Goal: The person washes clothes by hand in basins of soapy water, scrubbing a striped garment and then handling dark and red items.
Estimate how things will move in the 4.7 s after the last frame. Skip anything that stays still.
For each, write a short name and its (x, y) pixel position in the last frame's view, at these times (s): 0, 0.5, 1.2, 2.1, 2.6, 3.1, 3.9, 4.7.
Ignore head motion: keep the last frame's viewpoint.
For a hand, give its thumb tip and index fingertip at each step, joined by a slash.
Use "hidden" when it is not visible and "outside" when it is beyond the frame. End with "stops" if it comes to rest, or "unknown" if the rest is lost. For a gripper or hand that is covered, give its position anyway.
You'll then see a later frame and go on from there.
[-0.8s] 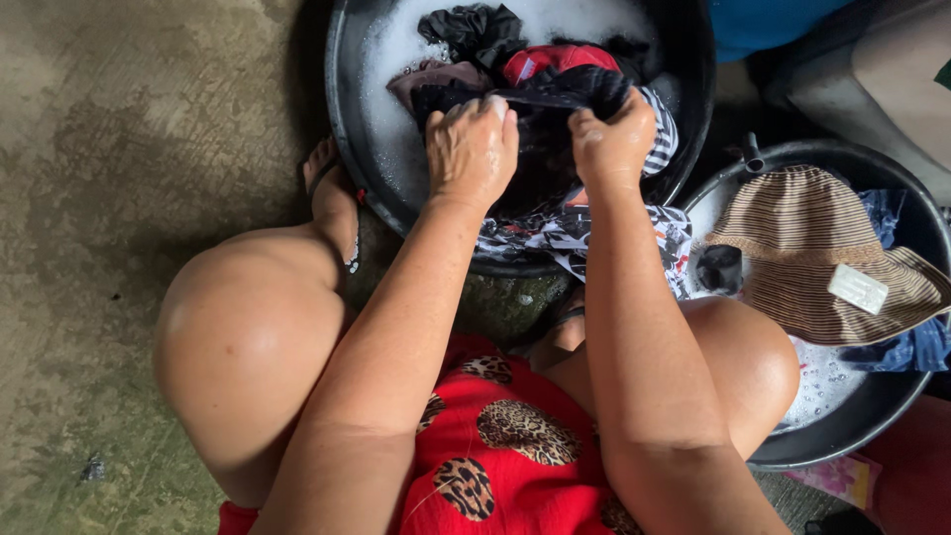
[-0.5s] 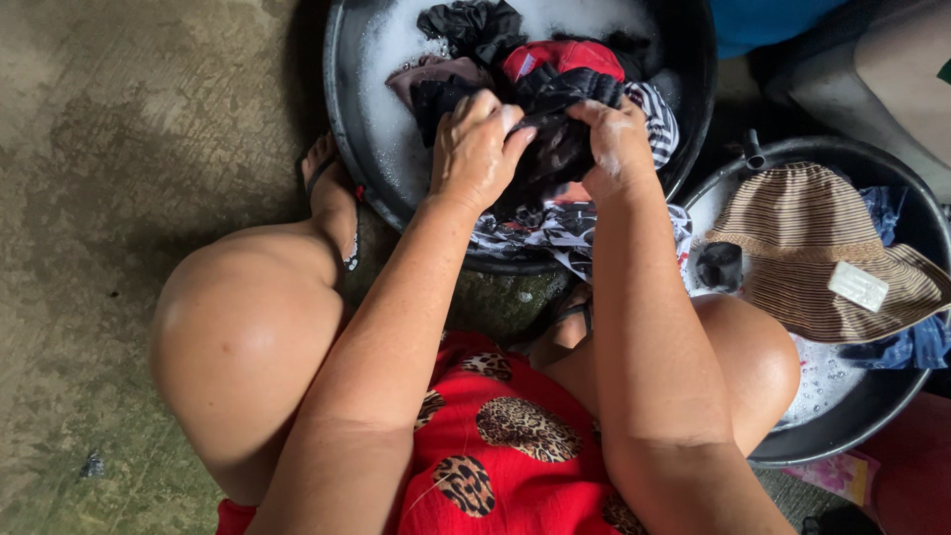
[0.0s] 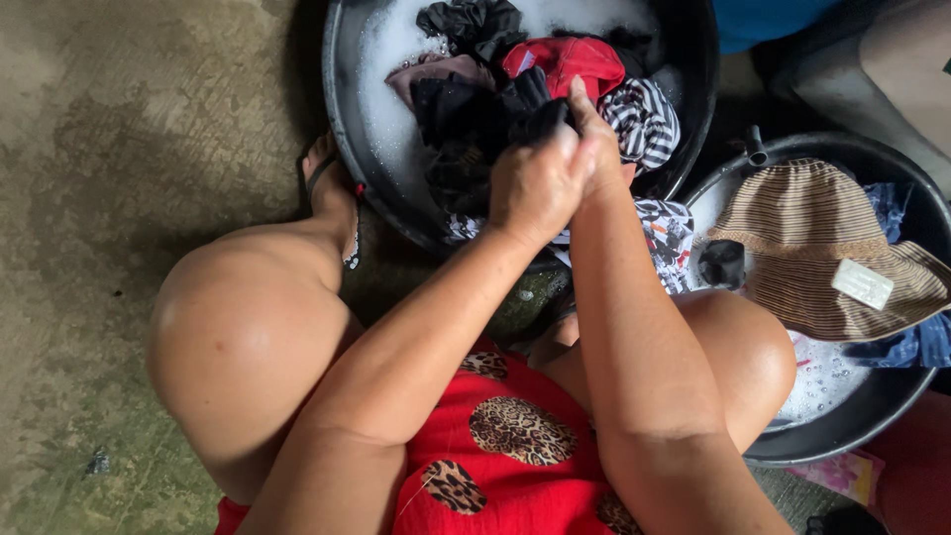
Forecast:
dark wet garment: (520, 126) (517, 121) (522, 142) (540, 150) (512, 122) (502, 140) (526, 149) (486, 169)
left hand: (590, 137)/(563, 147) (549, 124)/(530, 154) (506, 96)/(499, 134) (528, 114)/(525, 75) (552, 120)/(532, 141) (585, 142)/(558, 162) (525, 76)/(502, 92) (502, 251)/(492, 229)
right hand: (570, 80)/(538, 89) (567, 98)/(543, 94) (546, 99)/(519, 112) (582, 91)/(565, 95) (551, 115)/(524, 118) (555, 107)/(532, 105) (528, 170)/(514, 151) (516, 216)/(499, 191)

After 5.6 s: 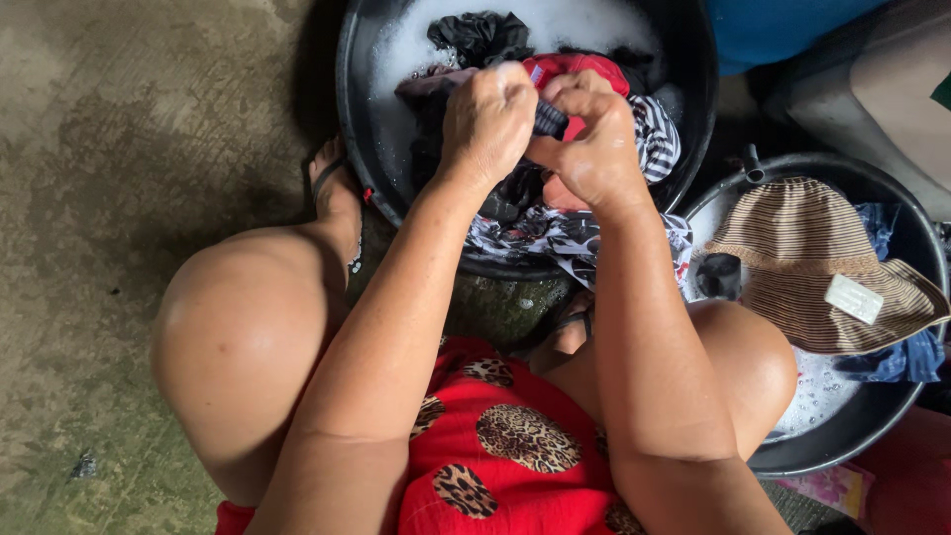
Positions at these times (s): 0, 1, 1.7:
dark wet garment: (532, 141) (599, 109) (567, 125)
left hand: (520, 82)/(528, 95) (562, 83)/(563, 79) (558, 88)/(550, 95)
right hand: (526, 144)/(540, 117) (656, 72)/(643, 45) (601, 91)/(597, 76)

